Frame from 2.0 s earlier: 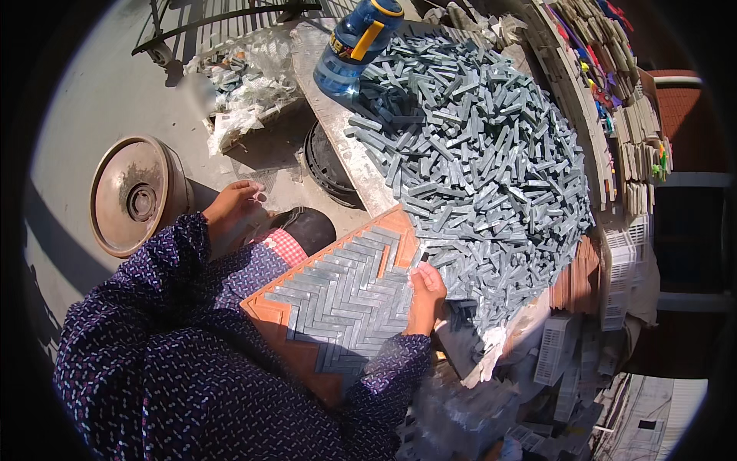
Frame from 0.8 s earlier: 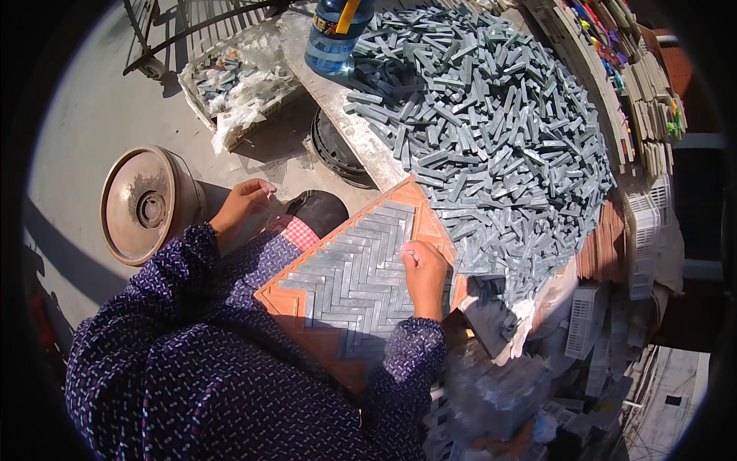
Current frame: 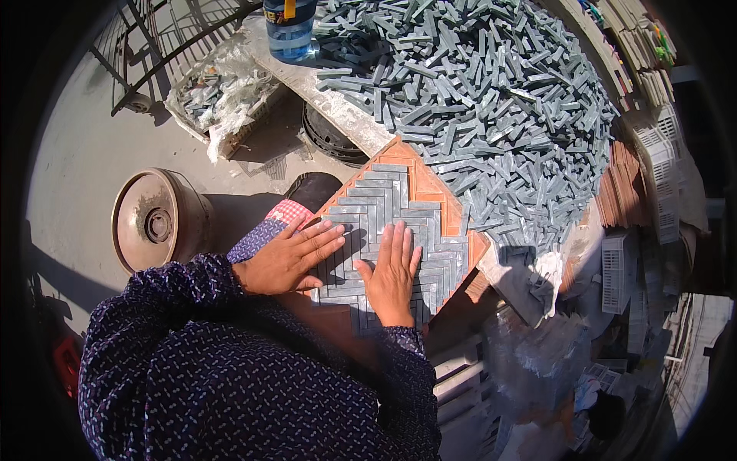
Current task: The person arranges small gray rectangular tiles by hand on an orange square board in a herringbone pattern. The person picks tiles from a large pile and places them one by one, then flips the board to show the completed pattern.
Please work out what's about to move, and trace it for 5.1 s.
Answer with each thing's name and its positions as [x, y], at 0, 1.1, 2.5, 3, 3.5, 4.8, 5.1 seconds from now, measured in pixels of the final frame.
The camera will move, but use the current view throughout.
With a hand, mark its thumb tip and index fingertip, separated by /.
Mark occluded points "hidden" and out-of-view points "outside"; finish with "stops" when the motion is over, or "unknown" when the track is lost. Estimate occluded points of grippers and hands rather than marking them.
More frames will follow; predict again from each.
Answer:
orange herringbone mold board: [386, 242] [379, 251] [386, 250] [379, 245] [387, 242] [391, 255] [394, 256]
left hand: [320, 286]/[337, 238] [295, 309]/[327, 303] [333, 304]/[365, 265] [352, 319]/[393, 301] [383, 326]/[415, 305] [387, 251]/[412, 215] [386, 254]/[409, 216]
right hand: [354, 261]/[388, 228] [423, 329]/[430, 319] [424, 321]/[438, 310] [399, 316]/[427, 306] [448, 284]/[458, 275] [443, 280]/[449, 282] [423, 273]/[431, 267]

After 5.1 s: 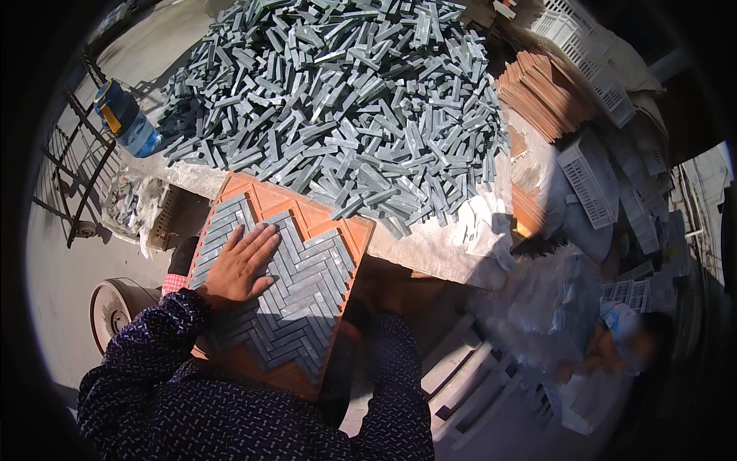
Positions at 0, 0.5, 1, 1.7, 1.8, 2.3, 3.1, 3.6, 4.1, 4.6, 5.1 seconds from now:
orange herringbone mold board: [283, 280] [279, 281] [273, 284] [224, 296] [224, 296] [224, 296] [224, 296] hidden hidden hidden hidden
orange herringbone mold board: hidden hidden [463, 366] [420, 315] [424, 321] [228, 241] [165, 257] [231, 286] [264, 289] [272, 282] [270, 288]
left hand: [270, 281]/[273, 236] [276, 278]/[276, 235] [282, 277]/[280, 232] [380, 440]/[391, 399] [376, 435]/[390, 394] [185, 333]/[205, 300] [108, 318]/[122, 287] [159, 323]/[175, 305] [194, 280]/[204, 273] [208, 275]/[212, 252] [205, 252]/[208, 228]
right hand: [367, 280]/[374, 271] [402, 315]/[412, 306] [508, 397]/[507, 390] outside/[529, 411] outside/[523, 412] [511, 350]/[522, 316] [384, 162]/[417, 152] [310, 347]/[341, 310] [343, 317]/[364, 292] [345, 313]/[357, 292] [341, 300]/[365, 279]

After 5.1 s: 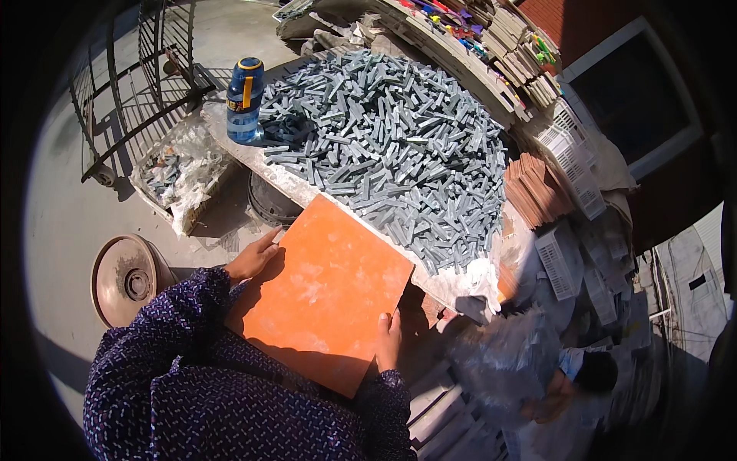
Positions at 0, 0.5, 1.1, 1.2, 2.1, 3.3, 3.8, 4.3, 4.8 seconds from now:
left hand: [275, 248]/[279, 229] [300, 239]/[296, 212] [301, 236]/[302, 213] [303, 229]/[305, 207] [330, 220]/[337, 204] [273, 262]/[278, 246] [266, 266]/[271, 249] [308, 214]/[297, 209] [305, 224]/[304, 231]
right hand: [381, 314]/[396, 303] [388, 293]/[408, 285] [394, 294]/[407, 286] [395, 288]/[408, 279] [392, 262]/[399, 252] [370, 335]/[385, 318] [367, 334]/[382, 320] [390, 291]/[408, 280] [391, 289]/[379, 286]

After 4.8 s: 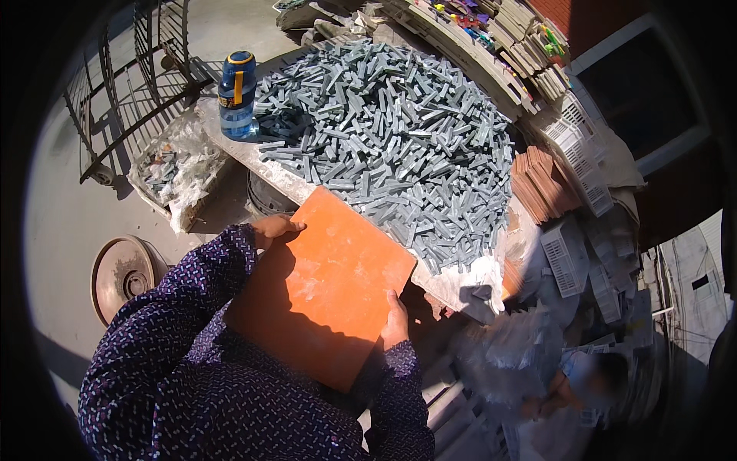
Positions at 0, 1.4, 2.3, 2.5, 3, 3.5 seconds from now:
orange herringbone mold board: hidden [320, 289] [319, 281] [317, 281] [328, 276] [412, 165]
orange herringbone mold board: [322, 286] hidden hidden hidden [285, 336] [285, 336]
left hand: [307, 222]/[307, 228] [276, 243]/[294, 238] [283, 262]/[293, 228] [253, 296]/[256, 256] [216, 211]/[272, 191] [335, 173]/[335, 150]
right hand: [394, 289]/[382, 285] [387, 304]/[384, 291] [368, 308]/[390, 289] [356, 348]/[376, 329] [473, 374]/[466, 323] [406, 243]/[423, 238]

